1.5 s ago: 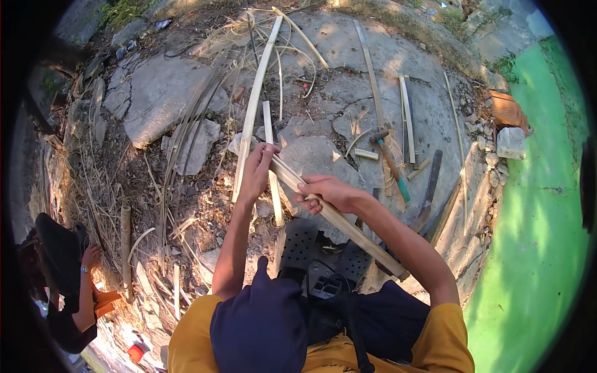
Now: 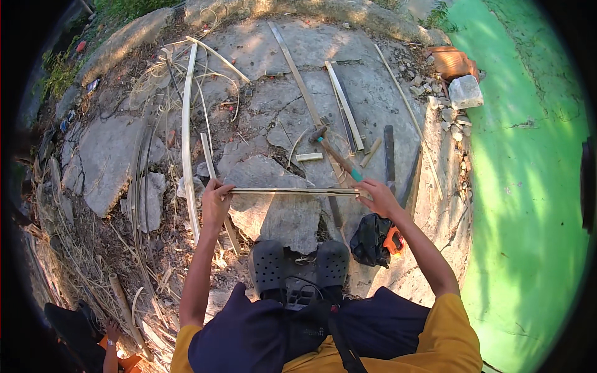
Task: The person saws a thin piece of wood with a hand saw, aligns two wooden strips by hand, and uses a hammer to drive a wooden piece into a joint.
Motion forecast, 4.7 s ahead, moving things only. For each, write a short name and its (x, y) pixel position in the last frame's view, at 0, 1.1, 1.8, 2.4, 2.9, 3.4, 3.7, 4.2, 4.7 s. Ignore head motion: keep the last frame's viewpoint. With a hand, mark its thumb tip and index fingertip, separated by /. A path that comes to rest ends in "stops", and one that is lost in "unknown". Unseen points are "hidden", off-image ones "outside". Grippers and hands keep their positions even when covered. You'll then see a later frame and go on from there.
pair of pale bamboo strips: (294, 191) (314, 178) (324, 169) (325, 168) (339, 178) (344, 175) (347, 183) (339, 180) (322, 183)
left hand: (230, 193)/(232, 183) (293, 192)/(297, 180) (298, 185)/(298, 181) (300, 190)/(298, 172) (303, 190)/(302, 179) (316, 183)/(312, 184) (318, 180)/(316, 179) (314, 189)/(312, 188) (274, 203)/(258, 221)
right hand: (357, 198)/(355, 183) (336, 187)/(310, 151) (338, 171)/(326, 148) (352, 151)/(352, 142) (354, 179)/(353, 176) (388, 180)/(392, 152) (357, 199)/(374, 180) (369, 181)/(371, 163) (370, 148)/(371, 143)

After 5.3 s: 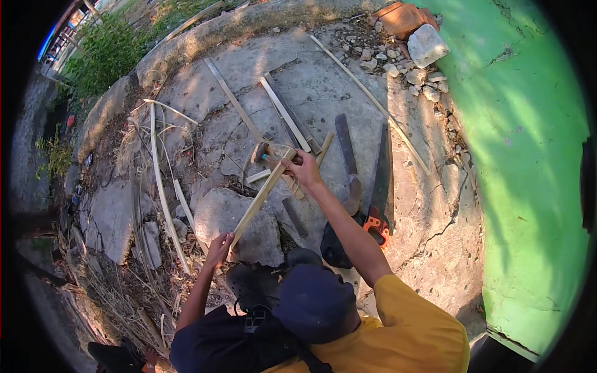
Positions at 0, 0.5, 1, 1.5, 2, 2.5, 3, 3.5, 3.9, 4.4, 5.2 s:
pair of pale bamboo strips: (260, 198) (263, 191) (267, 186) (267, 194) (265, 198) (262, 204) (262, 200) (259, 198) (257, 197) (252, 205) (244, 205)
hand saw with orange handle: (382, 185) (382, 185) (382, 185) (389, 188) (389, 157) (315, 172) (317, 170) (328, 181) (332, 181) (325, 207) (316, 209)
left hand: (234, 231)/(233, 237) (249, 204)/(230, 187) (280, 173)/(274, 174) (277, 176)/(274, 173) (277, 178)/(272, 177) (275, 181)/(271, 181) (273, 180)/(269, 177) (271, 178)/(268, 175) (270, 177)/(264, 175) (264, 188)/(262, 181) (258, 184)/(249, 182)
right hand: (285, 156)/(285, 154) (275, 151)/(277, 147) (359, 177)/(368, 169) (370, 233)/(380, 234) (393, 233)/(398, 213) (351, 208)/(351, 200) (356, 200)/(349, 190) (369, 215)/(358, 203) (375, 214)/(365, 203) (363, 254)/(356, 239) (356, 259)/(349, 244)

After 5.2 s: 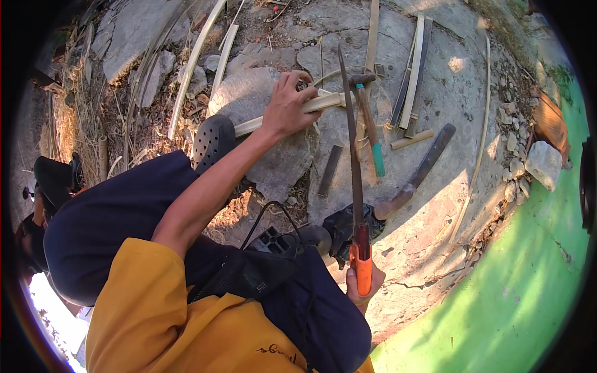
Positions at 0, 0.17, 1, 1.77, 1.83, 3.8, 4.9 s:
pair of pale bamboo strips: (287, 113) (293, 114) (292, 117) (293, 115) (290, 117) (292, 111) (304, 112)
hand saw with orange handle: (357, 186) (371, 176) (353, 147) (356, 155) (351, 138) (346, 116) (358, 135)
left hand: (323, 105)/(315, 94) (327, 109)/(320, 98) (319, 108)/(318, 104) (317, 109)/(319, 102) (317, 109)/(319, 102) (316, 104)/(316, 101) (329, 102)/(328, 102)
right hand: (347, 267)/(354, 248) (353, 272)/(360, 253) (353, 224)/(356, 200) (352, 223)/(355, 202) (350, 213)/(353, 192) (359, 207)/(369, 188) (355, 213)/(370, 192)

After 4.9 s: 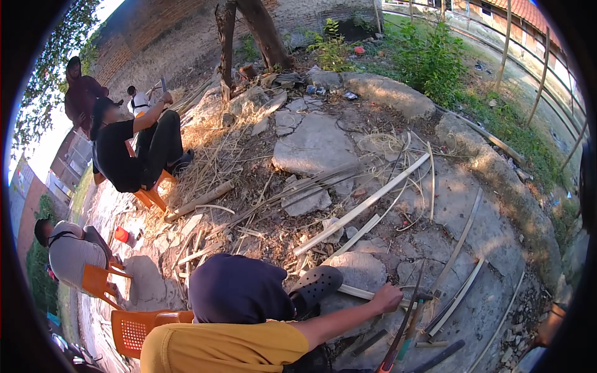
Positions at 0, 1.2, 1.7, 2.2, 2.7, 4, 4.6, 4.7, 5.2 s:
hand saw with orange handle: (403, 326) (383, 350) (383, 356) (398, 322) (395, 331) (393, 334) (402, 315) (392, 338) (406, 310)
right hand: (371, 370)/(388, 363) outside outside (367, 359)/(367, 360) (364, 371)/(364, 370) outside (369, 359)/(371, 353) outside/(361, 372) (374, 354)/(376, 349)

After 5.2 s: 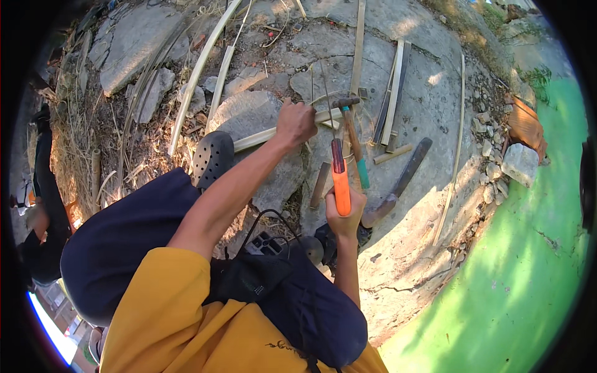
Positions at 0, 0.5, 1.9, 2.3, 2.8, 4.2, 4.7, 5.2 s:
hand saw with orange handle: (334, 131) (340, 174) (336, 127) (336, 143) (335, 144) (332, 168) (333, 147) (336, 183)
right hand: (332, 202)/(331, 196) (336, 235)/(335, 233) (336, 198)/(336, 199) (331, 218)/(331, 218) (331, 211)/(332, 210) (329, 229)/(328, 218) (334, 206)/(334, 205) (332, 240)/(333, 236)

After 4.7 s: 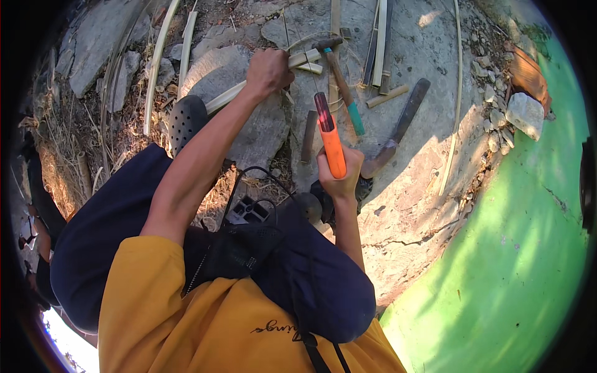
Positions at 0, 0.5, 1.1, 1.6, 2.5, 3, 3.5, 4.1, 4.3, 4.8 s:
hand saw with orange handle: (316, 89) (325, 128) (318, 122) (359, 86) (331, 104) (335, 105) (334, 127) (324, 102) (333, 124) (364, 129)
left hand: (286, 70)/(283, 65) (283, 68)/(280, 64) (284, 64)/(281, 59) (289, 71)/(291, 65) (285, 66)/(285, 62) (288, 69)/(286, 65) (291, 69)/(284, 67) (290, 68)/(284, 64) (289, 68)/(285, 62) (312, 70)/(299, 69)
right hand: (326, 154)/(325, 154) (327, 193)/(328, 188) (320, 185)/(319, 179) (354, 178)/(349, 175) (347, 181)/(344, 182) (354, 189)/(351, 189) (342, 211)/(342, 210) (334, 183)/(336, 185) (342, 208)/(339, 207) (358, 232)/(354, 226)

